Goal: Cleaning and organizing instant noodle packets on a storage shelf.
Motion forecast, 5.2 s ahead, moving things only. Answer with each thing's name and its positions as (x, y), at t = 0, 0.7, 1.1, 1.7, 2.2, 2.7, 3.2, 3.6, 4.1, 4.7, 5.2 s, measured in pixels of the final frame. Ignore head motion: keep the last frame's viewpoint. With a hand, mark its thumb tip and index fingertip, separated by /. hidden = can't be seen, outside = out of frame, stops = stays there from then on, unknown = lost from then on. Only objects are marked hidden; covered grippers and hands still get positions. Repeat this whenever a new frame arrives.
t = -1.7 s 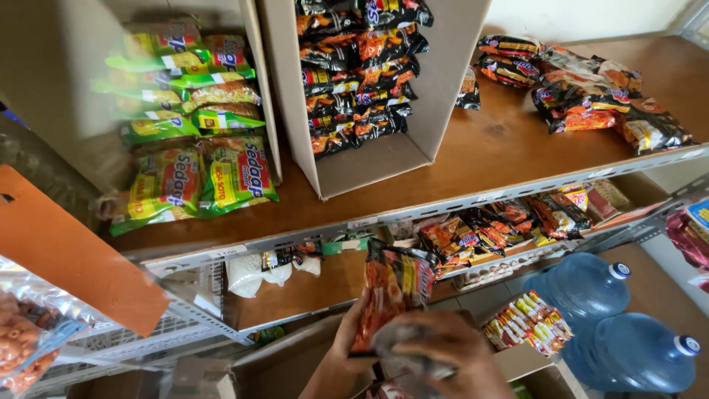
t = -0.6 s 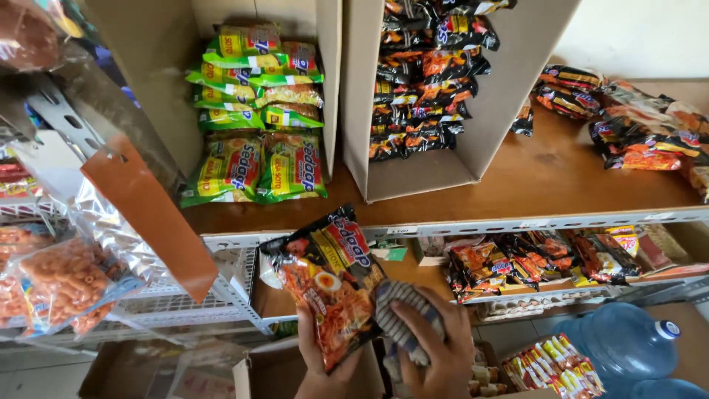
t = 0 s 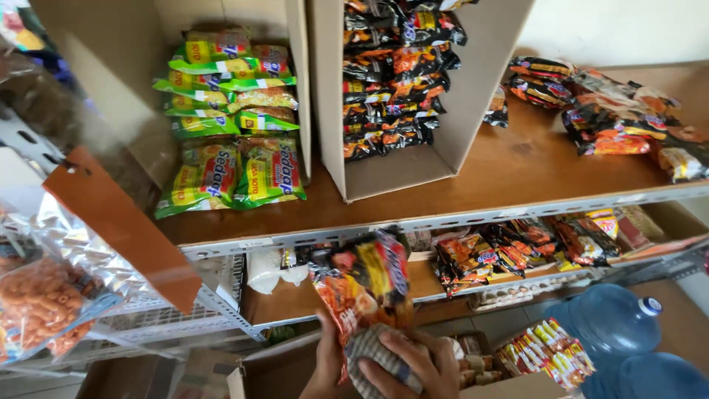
checkered cloth: (379, 357) (467, 320) (421, 310) (442, 302) (459, 296) (461, 294) (433, 283) (381, 345) (385, 345) (402, 348) (421, 314)
black and orange noodle packet: (363, 288) (393, 342) (380, 329) (370, 318) (392, 331) (390, 331) (373, 326) (357, 288) (336, 287) (327, 300) (342, 284)
left hand: (317, 310)/(361, 295) (362, 330)/(395, 314) (355, 313)/(390, 311) (341, 321)/(367, 306) (373, 334)/(398, 316) (366, 328)/(389, 306) (345, 318)/(376, 305) (323, 309)/(363, 292) (305, 302)/(343, 281) (306, 337)/(329, 304) (330, 309)/(322, 286)
right hand: (388, 363)/(395, 344) (445, 339)/(454, 301) (408, 339)/(405, 307) (435, 318)/(435, 281) (443, 325)/(447, 283) (432, 321)/(440, 283) (418, 299)/(423, 261) (382, 350)/(381, 321) (371, 367)/(366, 348) (404, 343)/(409, 319) (425, 291)/(416, 284)

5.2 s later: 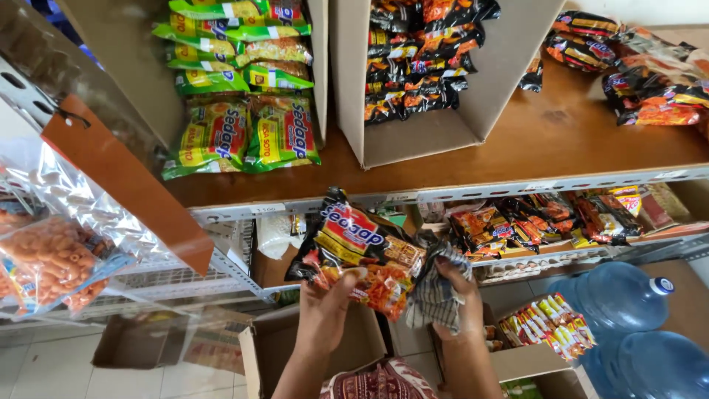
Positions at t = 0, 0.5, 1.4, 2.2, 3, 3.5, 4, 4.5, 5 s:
checkered cloth: (436, 288) (440, 293) (420, 271) (454, 354) (492, 260) (520, 265) (501, 280) (547, 252) (541, 158)
black and orange noodle packet: (357, 255) (364, 256) (376, 293) (414, 297) (446, 192) outside outside outside outside
left hand: (344, 280)/(336, 256) (346, 273)/(349, 261) (365, 270)/(385, 263) (413, 284)/(391, 233) (427, 230)/(432, 193) outside outside outside outside
right hand: (442, 266)/(432, 257) (433, 268)/(432, 262) (406, 288)/(414, 264) (444, 329)/(457, 304) (485, 274)/(487, 254) (512, 275)/(524, 255) (516, 296)/(508, 283) (536, 241)/(549, 217) (495, 116)/(500, 109)

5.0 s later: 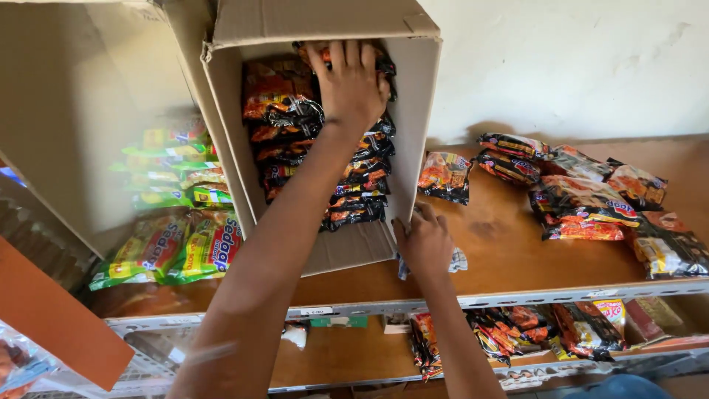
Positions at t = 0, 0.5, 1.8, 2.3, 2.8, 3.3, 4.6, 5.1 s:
checkered cloth: (441, 260) (428, 246) (416, 249) (557, 398) outside outside outside outside
black and orange noodle packet: (445, 176) (445, 176) (445, 176) (445, 176) (466, 169) (542, 279) (475, 379) (474, 372)
left hand: (379, 77)/(359, 48) (395, 141)/(370, 104) (363, 178)/(315, 141) (460, 182)/(474, 154) (462, 185)/(464, 174) (513, 235)/(503, 235) (439, 374)/(441, 363) (452, 376)/(452, 364)
right hand: (397, 222)/(404, 215) (398, 220)/(407, 213) (392, 239)/(407, 219) (554, 395)/(566, 369) outside outside/(560, 378) outside (632, 394)/(645, 379)

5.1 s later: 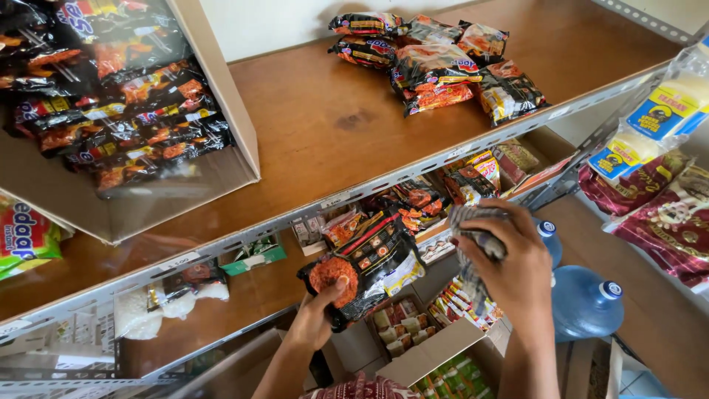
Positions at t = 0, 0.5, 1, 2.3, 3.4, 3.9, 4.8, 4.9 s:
checkered cloth: (476, 244) (401, 249) (390, 265) (459, 264) (450, 279) (418, 312) (393, 303) (434, 263)
black and orange noodle packet: (363, 269) (363, 275) (354, 283) (388, 280) (413, 273) (380, 282) (376, 277) (381, 299)
left hand: (340, 281)/(345, 270) (356, 295)/(355, 283) (333, 272)/(367, 271) (364, 301)/(375, 294) (355, 272)/(360, 268) (354, 250)/(395, 252) (342, 282)/(381, 271) (352, 290)/(384, 276)
right hand: (460, 238)/(471, 221) (401, 261)/(398, 229) (388, 290)/(379, 247) (443, 291)/(445, 249) (435, 282)/(444, 276) (400, 333)/(403, 314) (387, 321)/(381, 288) (426, 284)/(424, 246)

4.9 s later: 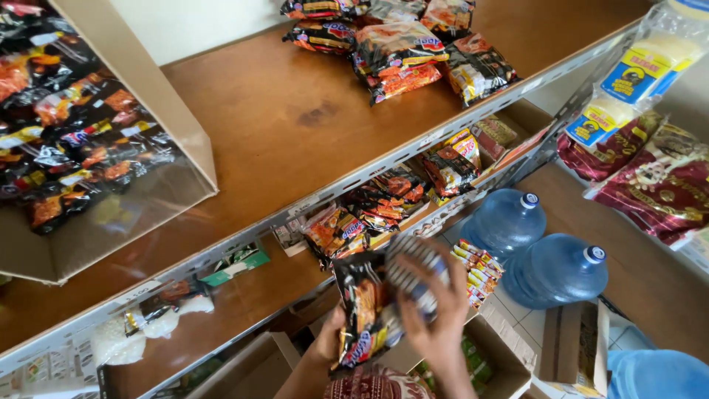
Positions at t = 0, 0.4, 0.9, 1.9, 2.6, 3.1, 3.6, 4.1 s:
checkered cloth: (417, 273) (338, 339) (353, 341) (401, 267) (406, 305) (365, 325) (144, 335) outside
black and orange noodle packet: (366, 308) (354, 274) (357, 281) (357, 296) (339, 301) (296, 315) (3, 241) outside
left hand: (334, 303)/(368, 282) (325, 284)/(353, 273) (316, 265)/(375, 252) (319, 274)/(361, 268) (292, 300)/(342, 283) (252, 350)/(252, 296) (2, 292)/outside outside
right hand: (409, 295)/(404, 256) (335, 364)/(316, 347) (349, 371)/(331, 350) (392, 275)/(391, 246) (394, 299)/(402, 272) (353, 327)/(345, 309) (136, 340)/(136, 253) outside

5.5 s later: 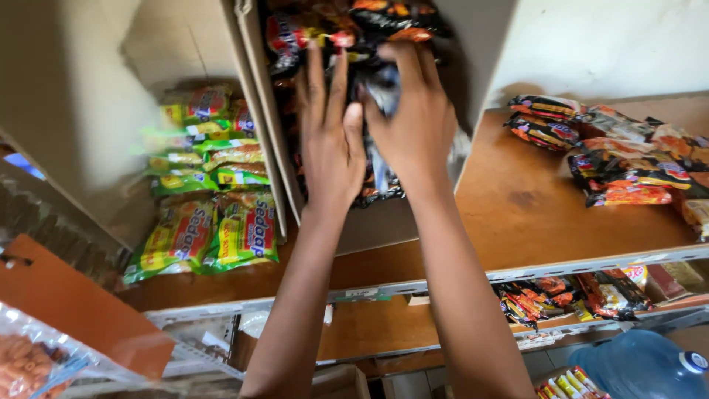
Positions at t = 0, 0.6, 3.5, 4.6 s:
checkered cloth: (383, 127) (412, 283) hidden outside
black and orange noodle packet: (629, 164) (629, 164) (633, 207) (576, 346)
left hand: (353, 105)/(339, 57) (342, 72)/(324, 10) (633, 207)/(620, 188) (560, 348)/(543, 308)
right hand: (366, 89)/(386, 51) (395, 258)/(400, 238) unknown

